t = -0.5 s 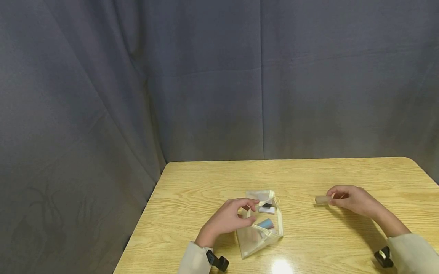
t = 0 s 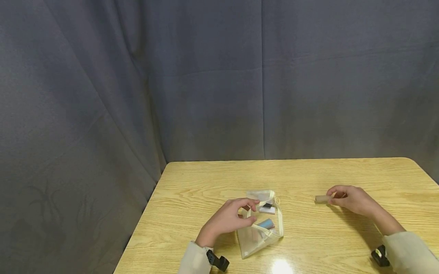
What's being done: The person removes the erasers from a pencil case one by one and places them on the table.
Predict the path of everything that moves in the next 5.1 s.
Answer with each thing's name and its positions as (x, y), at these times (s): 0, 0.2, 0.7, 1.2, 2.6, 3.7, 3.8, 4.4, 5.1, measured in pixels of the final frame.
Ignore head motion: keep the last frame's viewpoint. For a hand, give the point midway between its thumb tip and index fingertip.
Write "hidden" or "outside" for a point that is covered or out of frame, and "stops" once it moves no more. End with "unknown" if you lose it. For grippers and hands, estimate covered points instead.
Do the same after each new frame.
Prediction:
right hand: (322, 196) (322, 195) (321, 196) (320, 195) (295, 193) (279, 204) (278, 205) (273, 208) (270, 212)

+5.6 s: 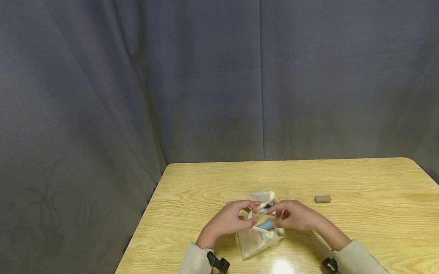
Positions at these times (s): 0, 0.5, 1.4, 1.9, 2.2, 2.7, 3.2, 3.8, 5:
blue eraser: (266, 225) (266, 225) (266, 225) (266, 225) (266, 224) (267, 225) (266, 224) (269, 222) (282, 214)
right hand: (268, 215) (268, 218) (266, 219) (266, 220) (266, 220) (267, 221) (268, 220) (270, 215) (283, 209)

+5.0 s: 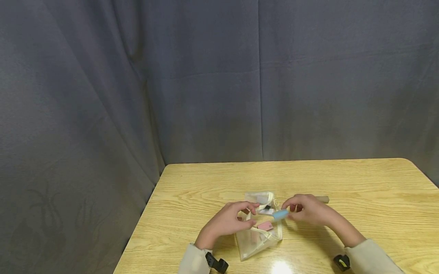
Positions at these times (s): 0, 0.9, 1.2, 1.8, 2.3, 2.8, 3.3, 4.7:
blue eraser: (281, 215) (295, 211) (301, 209) (311, 209) (318, 209) (321, 210) (322, 210) (325, 208)
right hand: (281, 210) (294, 206) (301, 205) (310, 205) (317, 206) (321, 206) (321, 205) (324, 204)

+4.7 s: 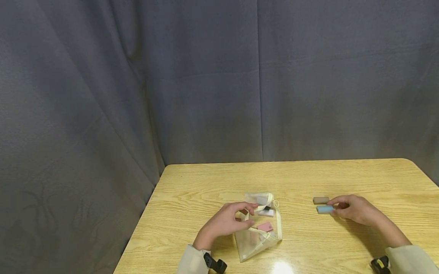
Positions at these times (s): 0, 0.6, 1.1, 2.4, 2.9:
right hand: (324, 205) (323, 204) (314, 201) (275, 212) (269, 217)

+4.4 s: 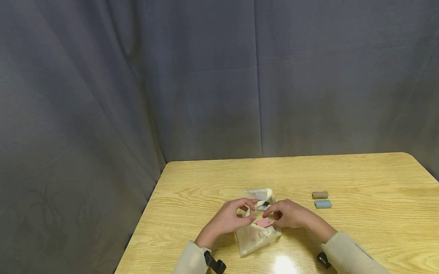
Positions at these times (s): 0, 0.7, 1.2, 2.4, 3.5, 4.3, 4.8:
pink eraser: (264, 222) (264, 222) (265, 220) (280, 211) (300, 208) (312, 211) (316, 212)
right hand: (266, 217) (266, 218) (266, 215) (282, 206) (301, 204) (312, 208) (317, 208)

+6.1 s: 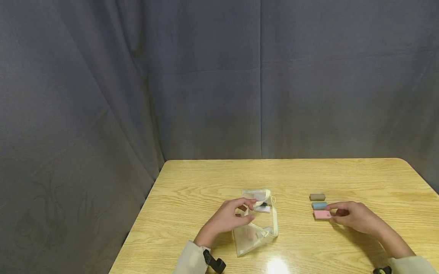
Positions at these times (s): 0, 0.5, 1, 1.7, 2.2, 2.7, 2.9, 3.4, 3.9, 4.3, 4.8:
right hand: (322, 211) (322, 210) (322, 212) (323, 212) (321, 210) (315, 204) (310, 202) (303, 200) (294, 202) (289, 202) (284, 203)

